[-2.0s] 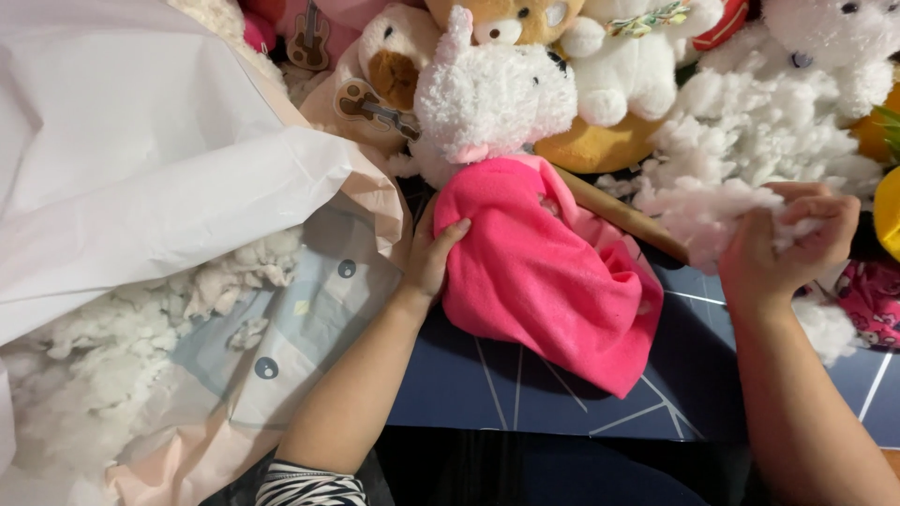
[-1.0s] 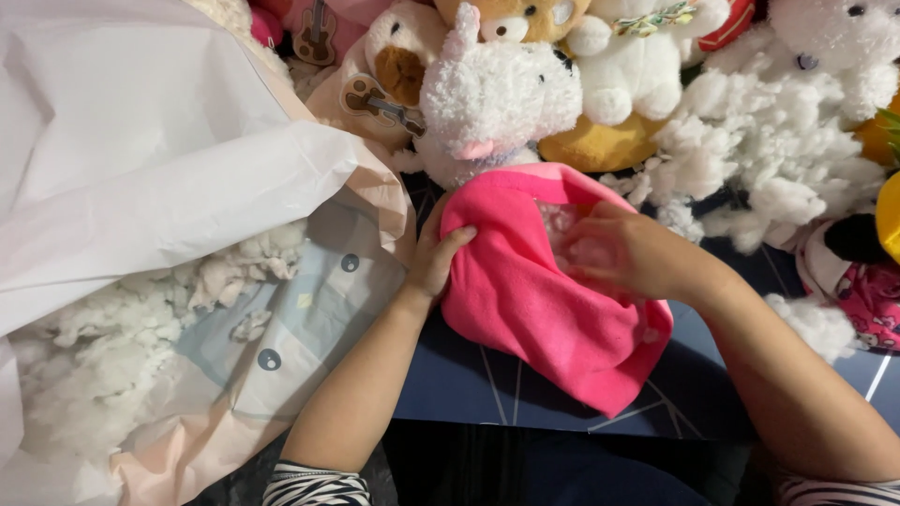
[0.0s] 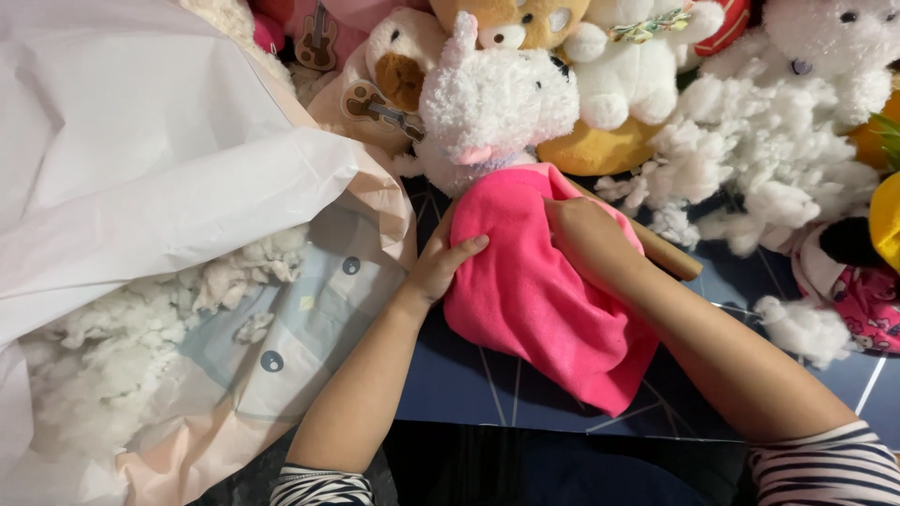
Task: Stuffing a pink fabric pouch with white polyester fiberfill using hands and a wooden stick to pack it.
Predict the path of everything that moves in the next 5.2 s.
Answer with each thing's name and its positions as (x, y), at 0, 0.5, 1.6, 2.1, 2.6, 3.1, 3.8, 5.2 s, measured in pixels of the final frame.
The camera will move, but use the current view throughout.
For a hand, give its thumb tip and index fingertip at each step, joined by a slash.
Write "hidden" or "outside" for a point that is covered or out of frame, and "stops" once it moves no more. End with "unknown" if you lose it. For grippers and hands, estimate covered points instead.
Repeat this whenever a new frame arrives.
clump of white fiberfill: hidden hidden hidden hidden (708, 173) (720, 168) (719, 155) (562, 218)
left hand: (496, 231)/(476, 183) (498, 232)/(480, 183) (504, 245)/(483, 183) (508, 248)/(485, 186) (498, 240)/(481, 189) stops
right hand: (562, 238)/(533, 200) (552, 244)/(532, 208) (555, 237)/(553, 220) (516, 252)/(493, 224) (674, 199)/(696, 126) (724, 180)/(718, 138) (750, 152)/(751, 133) (597, 261)/(580, 254)

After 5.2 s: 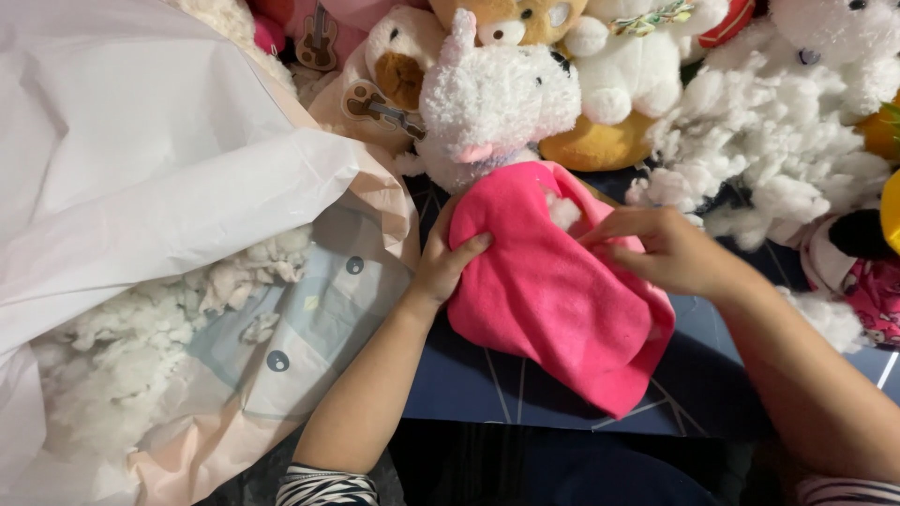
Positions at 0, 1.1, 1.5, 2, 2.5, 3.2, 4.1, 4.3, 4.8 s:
pink fabric pouch: (555, 284) (562, 297) (565, 302) (565, 296) (566, 294) (565, 293) (563, 293) stops
wooden stick: hidden (623, 221) (608, 222) (597, 236) (664, 212) (613, 233) (601, 225) (648, 221) (608, 260)
left hand: (495, 233)/(484, 192) (480, 239)/(483, 193) (497, 248)/(495, 202) (494, 248)/(489, 196) (497, 242)/(489, 192) (507, 247)/(491, 194) (495, 245)/(489, 195) (493, 244)/(487, 197) (513, 251)/(487, 190)
right hand: (600, 255)/(583, 248) (692, 215)/(675, 206) (640, 209)/(639, 204) (634, 225)/(637, 223) (726, 193)/(728, 195) (646, 226)/(647, 218) (645, 223)/(644, 218) (706, 208)/(704, 205) (602, 263)/(603, 242)

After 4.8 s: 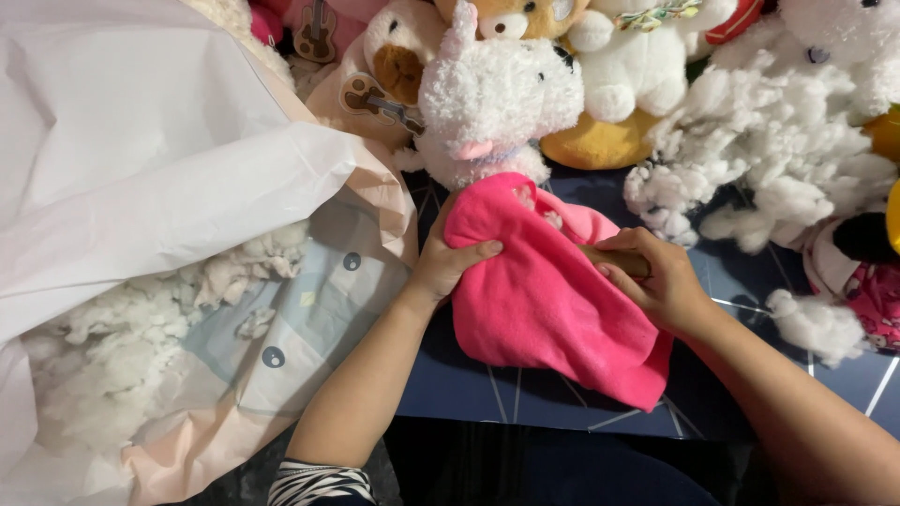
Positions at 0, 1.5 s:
wooden stick: (607, 260) (620, 223)
left hand: (511, 250)/(485, 186) (480, 246)/(473, 189)
right hand: (601, 263)/(602, 241) (675, 228)/(650, 203)

